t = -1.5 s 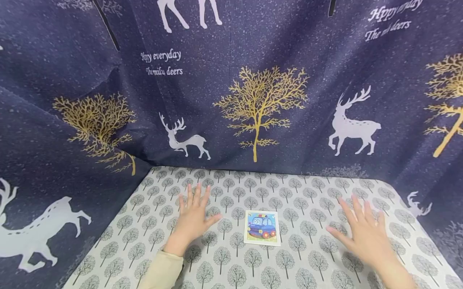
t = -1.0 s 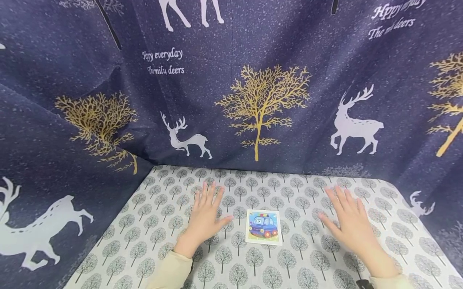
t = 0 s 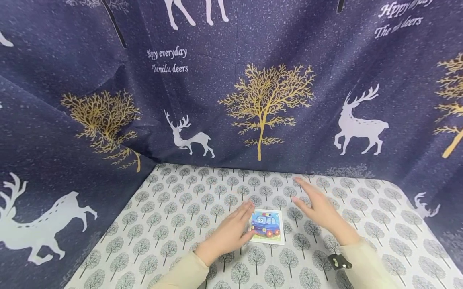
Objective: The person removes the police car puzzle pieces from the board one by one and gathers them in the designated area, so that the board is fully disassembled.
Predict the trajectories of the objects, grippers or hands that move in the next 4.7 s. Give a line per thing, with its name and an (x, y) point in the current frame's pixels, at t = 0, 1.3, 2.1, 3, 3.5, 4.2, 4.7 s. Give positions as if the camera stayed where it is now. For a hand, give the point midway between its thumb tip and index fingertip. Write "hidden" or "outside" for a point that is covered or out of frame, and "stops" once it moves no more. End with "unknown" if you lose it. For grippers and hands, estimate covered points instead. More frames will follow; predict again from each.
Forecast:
light blue sky corner puzzle piece: (257, 216) (257, 216) (256, 215) (256, 214) (256, 214) (257, 212) (271, 203)
left hand: (254, 219) (268, 245) unknown
right hand: (293, 188) (257, 210) (256, 216) (256, 217) (255, 216) (256, 212) (270, 201)

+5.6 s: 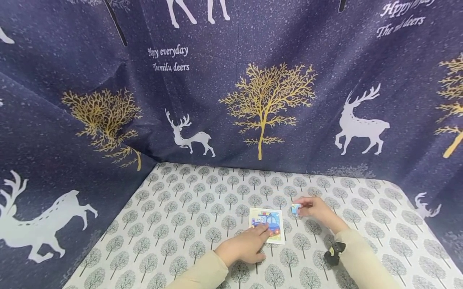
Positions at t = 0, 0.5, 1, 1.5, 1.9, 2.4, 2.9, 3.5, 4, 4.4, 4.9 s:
puzzle piece with red police siren: (265, 215) (265, 215) (265, 215) (265, 215) (266, 215) (267, 214) (267, 213) (267, 212) (267, 212) (272, 205) (293, 202)
right hand: (295, 209) (296, 211) (295, 207) (278, 207) (267, 214) (268, 216) (268, 216) (267, 215) (269, 212) (274, 204) (295, 200)

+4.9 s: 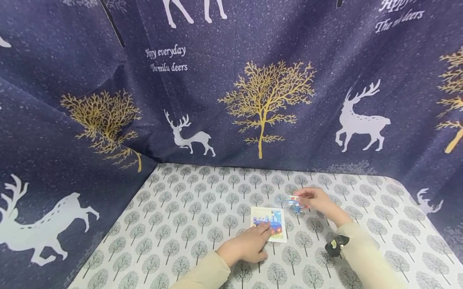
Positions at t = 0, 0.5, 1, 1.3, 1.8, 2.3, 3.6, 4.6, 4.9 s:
puzzle piece with red police siren: (294, 201) (312, 205) (314, 209) stops
right hand: (296, 199) (314, 203) (316, 207) (317, 208) (316, 210) (308, 204) (275, 215) (277, 213) (281, 209)

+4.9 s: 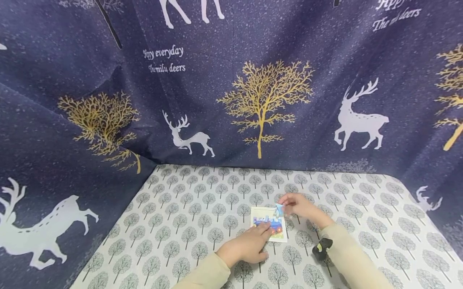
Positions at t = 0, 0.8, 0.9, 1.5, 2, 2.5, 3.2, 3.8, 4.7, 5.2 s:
blue and white corner puzzle piece: (279, 210) (306, 200) (310, 200) (328, 207) stops
right hand: (281, 208) (306, 196) (310, 196) (330, 206) (330, 210) (330, 211) (307, 199) (270, 209) (261, 221) (261, 221)

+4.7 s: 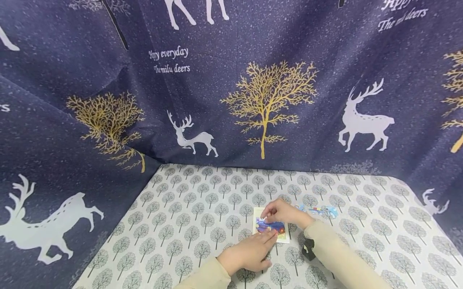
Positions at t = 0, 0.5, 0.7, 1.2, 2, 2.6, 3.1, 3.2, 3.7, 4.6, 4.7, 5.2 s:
puzzle piece with blue car hood: (261, 222) (261, 221) (261, 220) (269, 212) (297, 207) (305, 219) (303, 220) (303, 220) (304, 221) hidden hidden hidden
right hand: (264, 221) (263, 221) (263, 220) (271, 209) (298, 206) (308, 221) (307, 223) (307, 223) (308, 221) (274, 215) (272, 217) (271, 221)

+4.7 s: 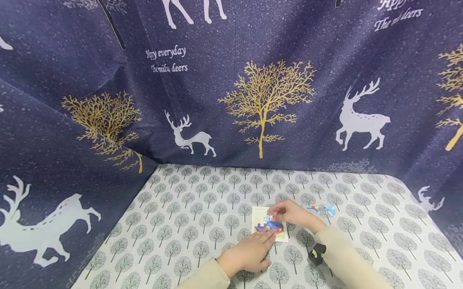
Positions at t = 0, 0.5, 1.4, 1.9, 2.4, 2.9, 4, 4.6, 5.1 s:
puzzle piece with blue car windshield: (270, 221) (270, 220) (269, 220) (272, 215) (296, 207) (316, 217) (319, 221) stops
right hand: (270, 217) (270, 220) (269, 218) (273, 211) (297, 202) (317, 212) (323, 222) (321, 219) (299, 213)

